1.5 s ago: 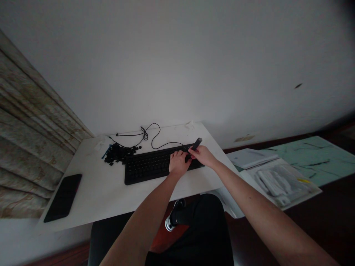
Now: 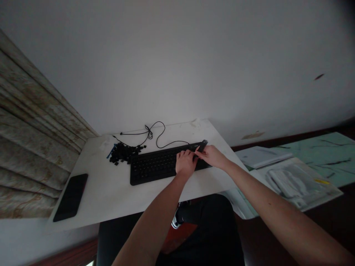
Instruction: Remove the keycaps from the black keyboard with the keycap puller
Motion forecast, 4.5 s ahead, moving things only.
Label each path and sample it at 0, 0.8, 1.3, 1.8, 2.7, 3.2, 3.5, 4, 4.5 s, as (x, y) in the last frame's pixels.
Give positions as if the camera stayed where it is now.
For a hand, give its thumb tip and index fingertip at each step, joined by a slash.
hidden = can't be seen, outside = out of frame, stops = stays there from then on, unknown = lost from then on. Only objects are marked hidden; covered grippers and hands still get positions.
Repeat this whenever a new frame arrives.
black keycap puller: (201, 149) (223, 153) (222, 153) (221, 153) (225, 154) (208, 146) (206, 145) (209, 144) (205, 144)
small black keycap: hidden (188, 152) (152, 140) (147, 138) (139, 135) stops
left hand: (197, 158)/(195, 157) (190, 154)/(191, 150) (154, 138)/(155, 143) (136, 144)/(132, 149) (199, 163)/(198, 160) (197, 160)/(194, 156) stops
right hand: (195, 153)/(195, 155) (215, 150)/(213, 154) (215, 151)/(212, 155) (215, 151)/(212, 154) (217, 151)/(216, 152) (201, 148)/(203, 152) (200, 149)/(203, 153) (200, 149)/(201, 150) (199, 150)/(199, 152)

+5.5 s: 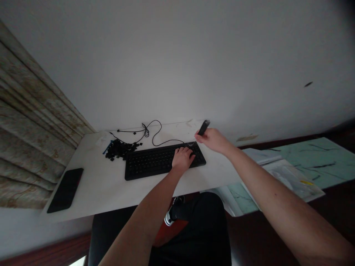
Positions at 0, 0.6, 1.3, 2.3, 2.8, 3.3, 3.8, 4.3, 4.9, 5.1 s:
black keycap puller: (202, 131) (214, 151) hidden (215, 152) (212, 147) (203, 144) stops
small black keycap: hidden (187, 151) (131, 139) stops
left hand: (194, 157)/(192, 156) (189, 153)/(189, 150) (132, 142)/(133, 139) (193, 159)/(193, 156) (191, 158)/(192, 155) (192, 159)/(192, 155) (194, 159)/(193, 155) (195, 157)/(193, 155) stops
right hand: (194, 139)/(196, 141) (208, 149)/(205, 155) unknown

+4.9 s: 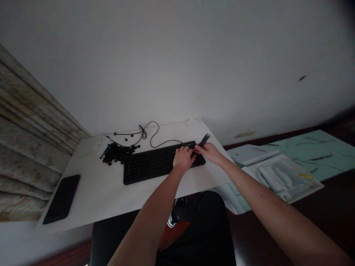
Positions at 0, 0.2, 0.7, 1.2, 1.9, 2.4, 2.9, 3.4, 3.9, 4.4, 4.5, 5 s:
black keycap puller: (202, 143) (202, 144) (215, 143) (214, 150) (213, 149) (213, 150) (214, 150) (189, 147) (135, 159) (133, 161) (134, 160) (130, 164)
small black keycap: hidden hidden hidden hidden (178, 152) (131, 147) hidden hidden hidden hidden hidden hidden
left hand: (195, 156)/(193, 154) (196, 155)/(194, 153) (190, 154)/(192, 153) (180, 157)/(186, 154) (176, 154)/(179, 154) (131, 148)/(132, 147) (121, 172)/(124, 167) (124, 177)/(127, 170) (125, 179)/(126, 173) (126, 178)/(126, 174) (128, 178)/(128, 172) (133, 176)/(134, 173)
right hand: (194, 147)/(195, 150) (194, 146)/(195, 148) (207, 141)/(205, 146) (207, 147)/(205, 153) (207, 148)/(205, 153) (207, 148)/(205, 153) (207, 148)/(206, 152) (180, 147)/(183, 150) (127, 166)/(133, 170) (128, 167)/(132, 172) (129, 167)/(132, 171) (125, 168)/(128, 172)

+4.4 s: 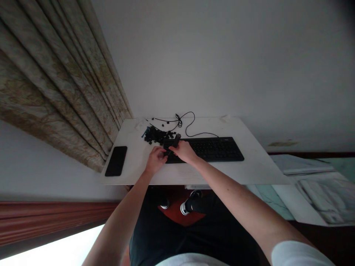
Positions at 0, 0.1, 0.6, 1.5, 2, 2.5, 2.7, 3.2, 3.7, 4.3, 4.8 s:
black keycap puller: (175, 143) (176, 143) (172, 145) (205, 149) (204, 150) (206, 150) stops
left hand: (166, 157)/(167, 153) (168, 157)/(168, 152) (171, 156)/(171, 154) (169, 156)/(172, 154) (169, 156)/(171, 154) (168, 151)/(171, 151) (168, 152)/(171, 152) (169, 158)/(174, 157) (162, 147)/(164, 145) (166, 152)/(169, 152) (167, 155)/(170, 156)
right hand: (170, 148)/(173, 152) (170, 148)/(172, 152) (168, 148)/(169, 152) (198, 147)/(198, 145) (199, 149)/(198, 147) (201, 148)/(200, 146) stops

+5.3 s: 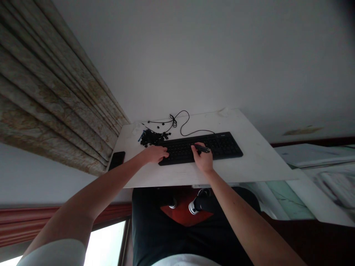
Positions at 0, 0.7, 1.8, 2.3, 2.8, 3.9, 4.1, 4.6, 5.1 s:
black keycap puller: (200, 149) (199, 148) (200, 148) (200, 148) (205, 148) (215, 149) (215, 150) (218, 149) (222, 148)
wide black keycap: hidden hidden hidden (163, 153) (154, 156) (154, 156) (154, 156) (154, 156) hidden
left hand: (162, 158)/(165, 159) (164, 159)/(164, 160) (162, 156)/(166, 157) (162, 153)/(164, 154) (149, 151)/(145, 148) (184, 140)/(182, 137) (194, 127)/(192, 123) (172, 142)/(176, 141) (158, 161)/(162, 158)
right hand: (193, 146)/(194, 145) (193, 146)/(194, 145) (193, 146)/(194, 145) (193, 146)/(194, 145) (196, 145)/(197, 144) (208, 149)/(208, 146) (209, 149)/(208, 146) (211, 147)/(210, 146) (213, 146)/(214, 145)

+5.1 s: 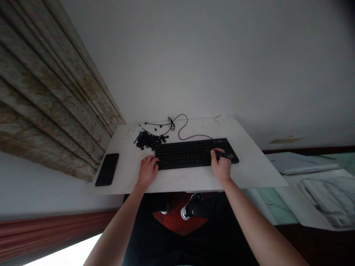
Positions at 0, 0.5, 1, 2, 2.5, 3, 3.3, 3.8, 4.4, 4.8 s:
black keycap puller: (221, 154) (210, 151) (200, 153) (174, 149) (171, 149) (170, 149) (174, 149) (168, 148) (167, 150) (167, 151)
left hand: (155, 165)/(159, 162) (155, 165)/(160, 163) (155, 166)/(161, 162) (161, 164)/(162, 158) (157, 164)/(161, 158) (150, 161)/(153, 156) (159, 162)/(161, 154) (166, 162)/(166, 158) stops
right hand: (212, 152)/(212, 151) (213, 147)/(206, 151) (197, 151)/(193, 151) (168, 155)/(169, 156) (166, 154)/(168, 157) (166, 154)/(167, 155) (166, 154)/(167, 155) (164, 155)/(164, 157) (163, 157)/(163, 158) (162, 158)/(163, 159)

